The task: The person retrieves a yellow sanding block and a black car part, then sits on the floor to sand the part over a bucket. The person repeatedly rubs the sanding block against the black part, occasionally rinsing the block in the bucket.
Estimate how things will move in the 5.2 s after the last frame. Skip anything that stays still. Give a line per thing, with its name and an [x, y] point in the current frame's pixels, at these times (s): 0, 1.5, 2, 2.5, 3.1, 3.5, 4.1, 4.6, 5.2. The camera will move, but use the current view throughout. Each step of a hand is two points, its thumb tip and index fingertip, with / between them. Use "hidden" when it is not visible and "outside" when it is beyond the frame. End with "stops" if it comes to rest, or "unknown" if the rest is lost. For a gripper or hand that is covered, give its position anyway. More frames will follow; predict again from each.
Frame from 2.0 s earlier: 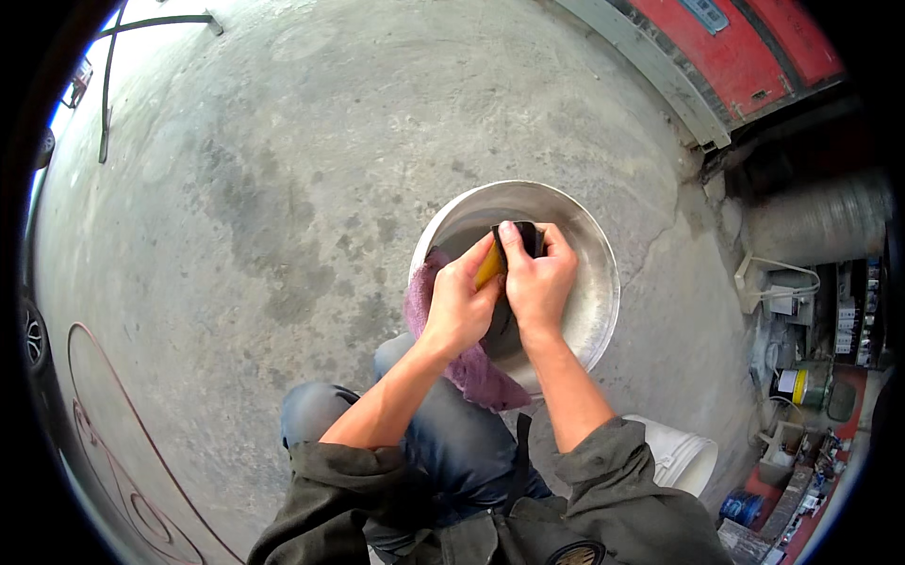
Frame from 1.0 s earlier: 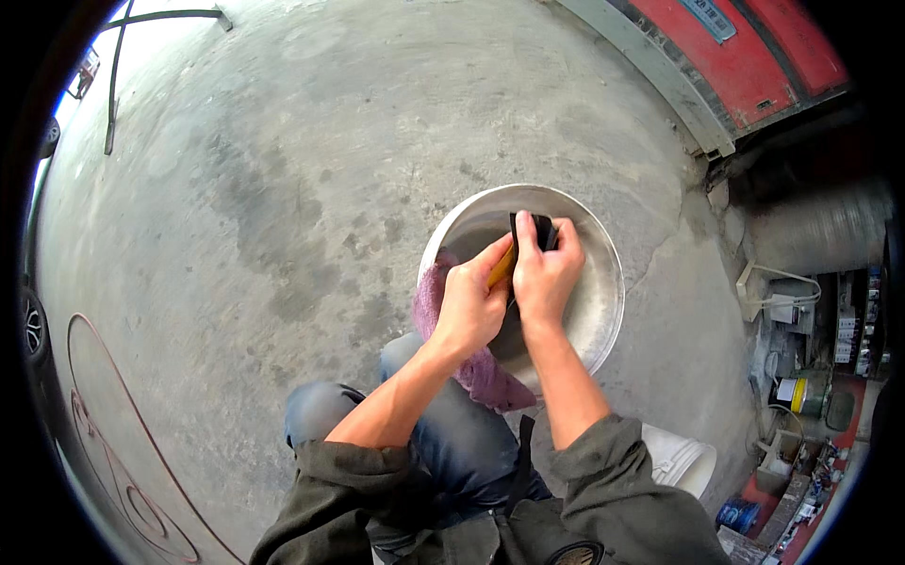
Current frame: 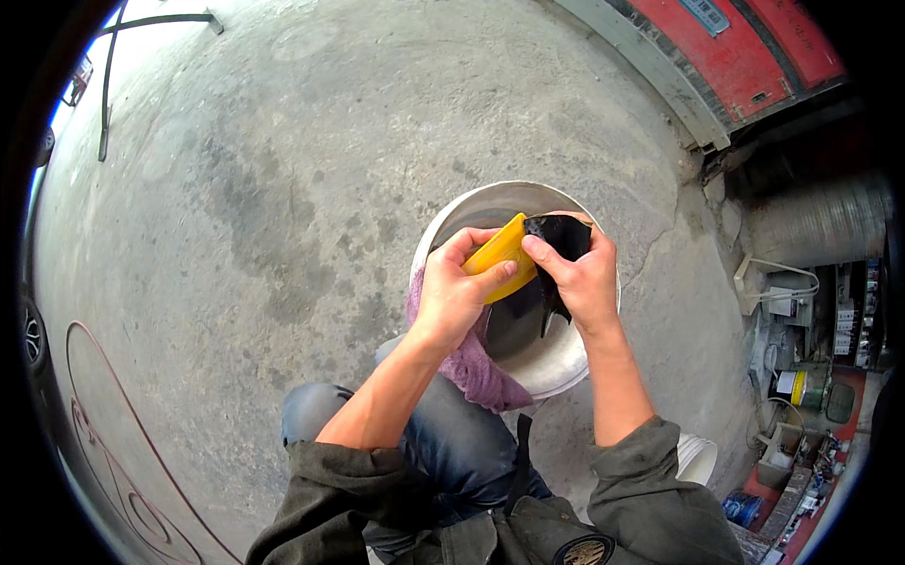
yellow plastic sanding block: [502, 260] [502, 241] [496, 271] [504, 253] [513, 265] [501, 268] [491, 267] [477, 254] [496, 230]
black sandpaper sheet: [559, 251] [541, 287] [531, 256] [575, 253] [557, 250] [538, 249] [528, 257] [510, 256] [488, 270]
left hand: [518, 265]/[506, 232] [481, 269]/[500, 226] [473, 286]/[484, 257] [488, 274]/[495, 247] [526, 285]/[529, 249] [498, 296]/[514, 253] [494, 284]/[505, 244] [481, 279]/[492, 248] [480, 271]/[487, 254]
right hand: [538, 236]/[547, 227] [494, 304]/[484, 292] [533, 269]/[540, 262] [579, 231]/[582, 233] [538, 234]/[549, 237] [517, 235]/[521, 237] [498, 243]/[510, 250] [486, 242]/[490, 246] [467, 244]/[489, 258]

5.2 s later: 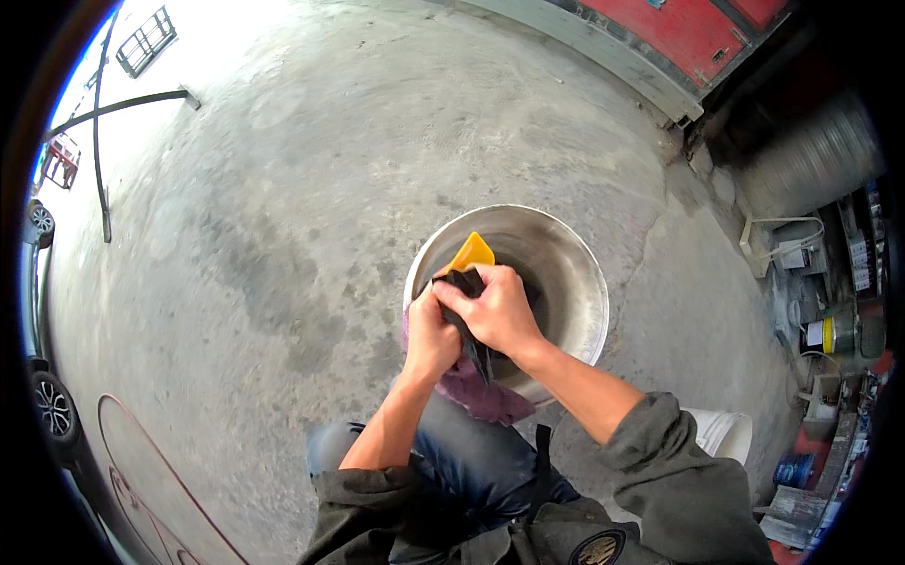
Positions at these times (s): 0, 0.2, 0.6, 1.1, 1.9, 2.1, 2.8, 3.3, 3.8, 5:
yellow plastic sanding block: [468, 260] [456, 285] [479, 263] [485, 275] [487, 293] [489, 298] [497, 313] [501, 314] [509, 329] [535, 344]
black sandpaper sheet: [465, 298] [478, 282] [472, 300] [581, 244] [568, 207] [501, 256] [491, 270] [503, 270] [501, 280] [513, 290]
left hand: [461, 300]/[465, 282] [461, 306]/[467, 289] [464, 311]/[471, 289] [487, 303]/[488, 270] [489, 293]/[484, 279] [494, 298]/[489, 283] [500, 315]/[498, 306] [504, 316]/[502, 296] [509, 331]/[509, 317] [524, 346]/[528, 324]
right hand: [440, 279]/[465, 287] [449, 270]/[474, 279] [452, 280]/[476, 285] [602, 206]/[581, 209] [563, 232]/[551, 206] [499, 271]/[501, 246] [478, 283]/[498, 274] [492, 285]/[498, 271] [486, 303]/[492, 287] [506, 318]/[498, 295]

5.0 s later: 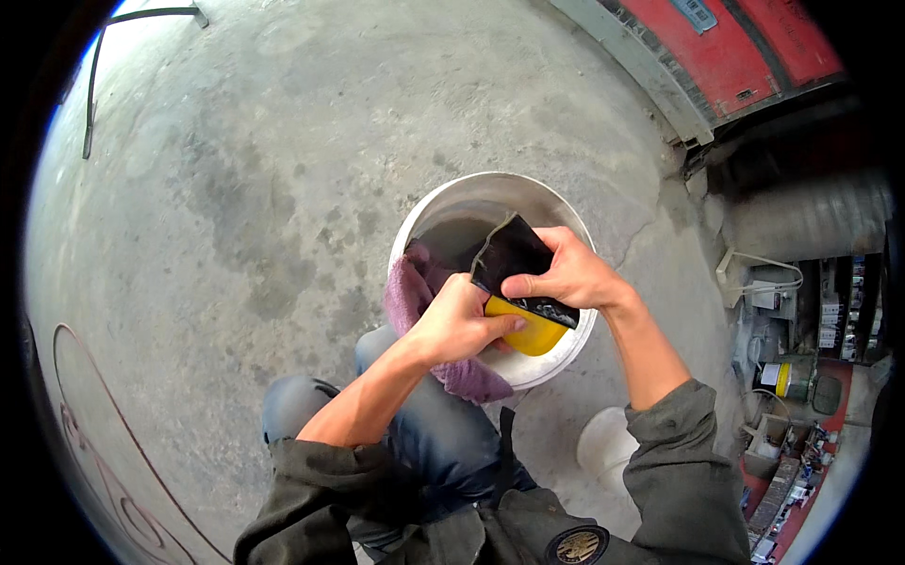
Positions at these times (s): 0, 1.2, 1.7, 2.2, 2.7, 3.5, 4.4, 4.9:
yellow plastic sanding block: [526, 323] [485, 235] [476, 223] [474, 220] [476, 249] [470, 236] [479, 261] [481, 262]
black sandpaper sheet: [518, 263] [491, 284] [490, 265] [481, 269] [526, 238] [489, 263] [511, 248] [516, 230]
left hand: [515, 324]/[522, 302] [487, 273]/[495, 234] [479, 263]/[485, 233] [468, 264]/[480, 228] [488, 278]/[488, 220] [473, 280]/[482, 223] [488, 288]/[494, 232] [494, 297]/[494, 224]
right hand: [506, 291]/[499, 265] [470, 246]/[488, 245] [465, 231]/[482, 234] [457, 232]/[475, 236] [500, 205]/[518, 212] [468, 226]/[491, 239] [487, 208]/[509, 222] [499, 195]/[521, 213]

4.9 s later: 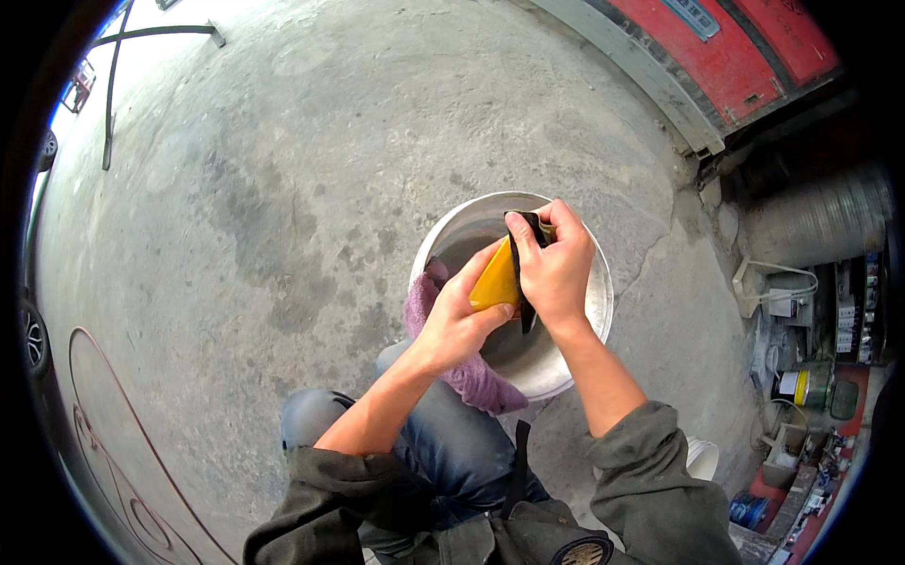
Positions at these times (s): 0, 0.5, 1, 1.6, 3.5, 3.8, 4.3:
yellow plastic sanding block: [496, 278] [495, 281] [502, 276] [492, 271] [503, 284] [504, 277] [535, 310]
black sandpaper sheet: [529, 247] [526, 251] [542, 246] [532, 261] [538, 244] [539, 223] [524, 221]
left hand: [509, 312]/[508, 242] [505, 309]/[511, 248] [514, 309]/[519, 254] [503, 301]/[510, 246] [504, 315]/[516, 248] [510, 310]/[516, 245] [532, 305]/[519, 276]
right hand: [513, 214]/[534, 231] [512, 220]/[532, 235] [526, 218]/[546, 231] [509, 237]/[523, 247] [521, 217]/[541, 231] [520, 198]/[542, 209] [516, 205]/[535, 213]

